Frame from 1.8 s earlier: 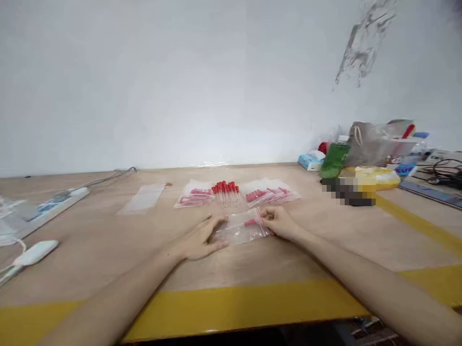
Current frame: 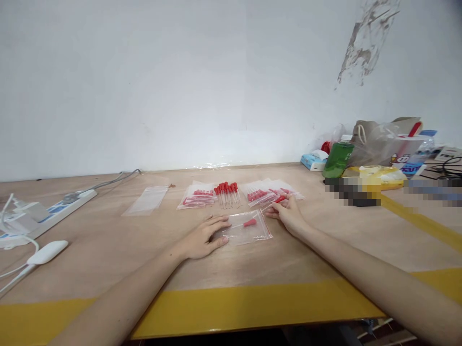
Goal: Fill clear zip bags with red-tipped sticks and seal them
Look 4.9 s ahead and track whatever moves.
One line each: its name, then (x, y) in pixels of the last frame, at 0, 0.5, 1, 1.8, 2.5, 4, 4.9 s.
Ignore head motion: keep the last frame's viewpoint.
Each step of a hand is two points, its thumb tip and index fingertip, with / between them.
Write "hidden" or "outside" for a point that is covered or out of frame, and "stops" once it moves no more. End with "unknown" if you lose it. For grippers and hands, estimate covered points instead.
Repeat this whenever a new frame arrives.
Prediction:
red-tipped clear dropper: (274, 204) (249, 221) (243, 224) (243, 224) (243, 224) hidden hidden
red-tipped clear dropper: hidden hidden hidden (240, 187) (273, 202) (244, 221) hidden
red-tipped clear dropper: hidden hidden hidden hidden (242, 194) (242, 194) (264, 199)
right hand: (272, 203)/(279, 197) (259, 219)/(255, 217) (262, 220)/(257, 220) (239, 191)/(242, 184) (272, 202)/(282, 195) (258, 218)/(258, 224) unknown

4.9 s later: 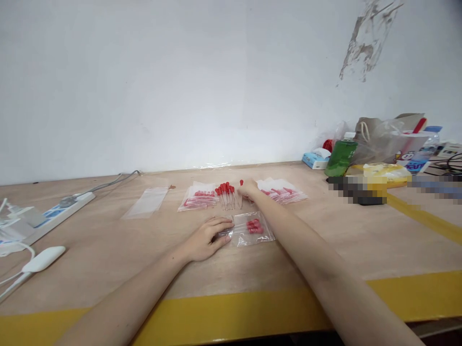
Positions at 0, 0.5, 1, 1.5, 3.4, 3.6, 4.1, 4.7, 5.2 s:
red-tipped clear dropper: (268, 199) (285, 202) (276, 209) (268, 213) (242, 218) (242, 218) (242, 218) (242, 218) hidden
red-tipped clear dropper: (242, 196) (242, 196) (242, 196) (242, 196) (282, 185) (284, 198) (274, 205) (261, 216) (246, 222)

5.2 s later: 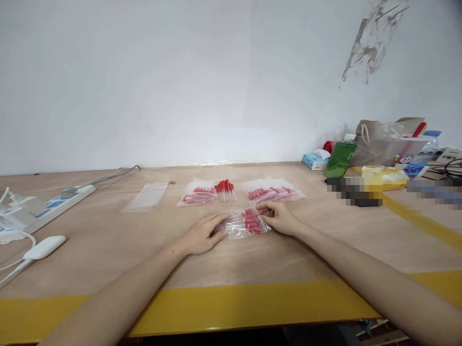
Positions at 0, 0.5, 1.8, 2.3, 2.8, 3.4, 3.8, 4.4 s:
clear zip bag: (245, 223) (243, 223) (258, 189) stops
clear zip bag: (147, 197) (147, 197) (150, 193) (180, 180) (236, 222) (244, 228) stops
red-tipped clear dropper: hidden hidden hidden hidden hidden (281, 202) (273, 208) (256, 221)
left hand: (226, 232)/(233, 216) (227, 232)/(235, 221) (149, 202)/(147, 204) (171, 192)/(176, 185) (221, 239)/(231, 227) (226, 245)/(235, 232) (227, 245)/(235, 225) (228, 245)/(235, 221)
right hand: (260, 218)/(255, 211) (259, 215)/(262, 213) (271, 199)/(273, 199) (235, 193)/(234, 188) unknown

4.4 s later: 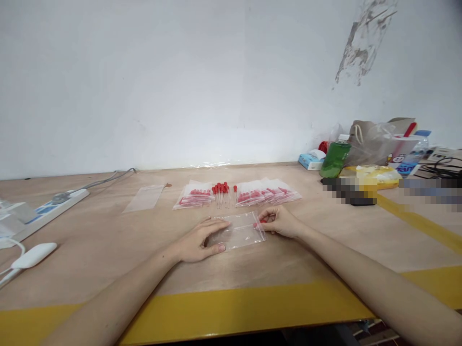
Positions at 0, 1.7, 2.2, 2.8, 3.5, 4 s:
red-tipped clear dropper: (253, 223) (241, 232) stops
red-tipped clear dropper: (235, 194) (247, 179) (279, 203) (248, 223) (243, 229) (243, 229)
left hand: (225, 248)/(232, 223) (222, 235)/(233, 229) (225, 241)/(231, 222) (226, 242)/(232, 220) (225, 237)/(233, 226) (226, 242)/(232, 226)
right hand: (257, 228)/(260, 224) (240, 178)/(241, 180) (278, 202)/(285, 193) (257, 222)/(256, 219) (242, 195)/(239, 194) (229, 190)/(233, 183)

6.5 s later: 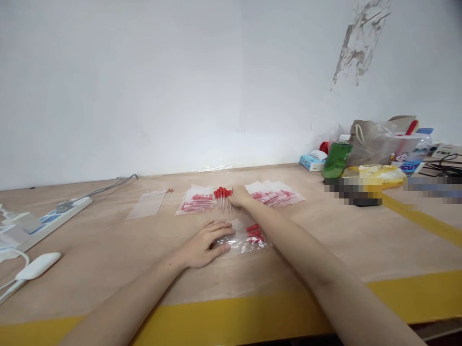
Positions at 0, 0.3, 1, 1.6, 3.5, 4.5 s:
red-tipped clear dropper: (230, 199) (228, 199) (272, 207) (251, 225) hidden hidden
right hand: (230, 200)/(230, 199) (228, 197)/(226, 192) (271, 206)/(278, 198) (260, 222)/(255, 221) unknown

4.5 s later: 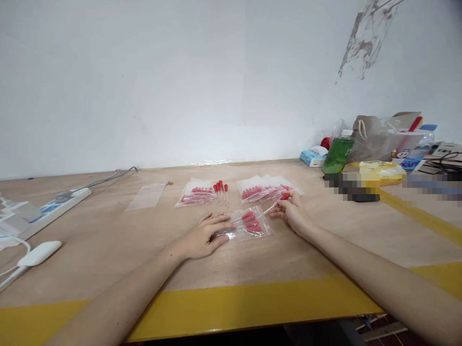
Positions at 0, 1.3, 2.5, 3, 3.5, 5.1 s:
clear zip bag: (245, 225) (245, 225) (245, 189) stops
clear zip bag: (147, 196) (147, 196) (150, 195) (150, 192) (199, 192) (243, 225)
red-tipped clear dropper: (277, 203) (243, 219) hidden hidden hidden hidden
red-tipped clear dropper: (227, 193) (227, 193) (227, 193) (227, 193) hidden (242, 229)
left hand: (228, 238)/(236, 227) (228, 237)/(234, 218) (147, 201)/(138, 199) (145, 199)/(143, 203) (180, 197)/(186, 190) (229, 237)/(236, 223)
right hand: (277, 202)/(284, 195) (261, 218)/(261, 212) (245, 184)/(248, 187) (227, 191)/(228, 188) unknown

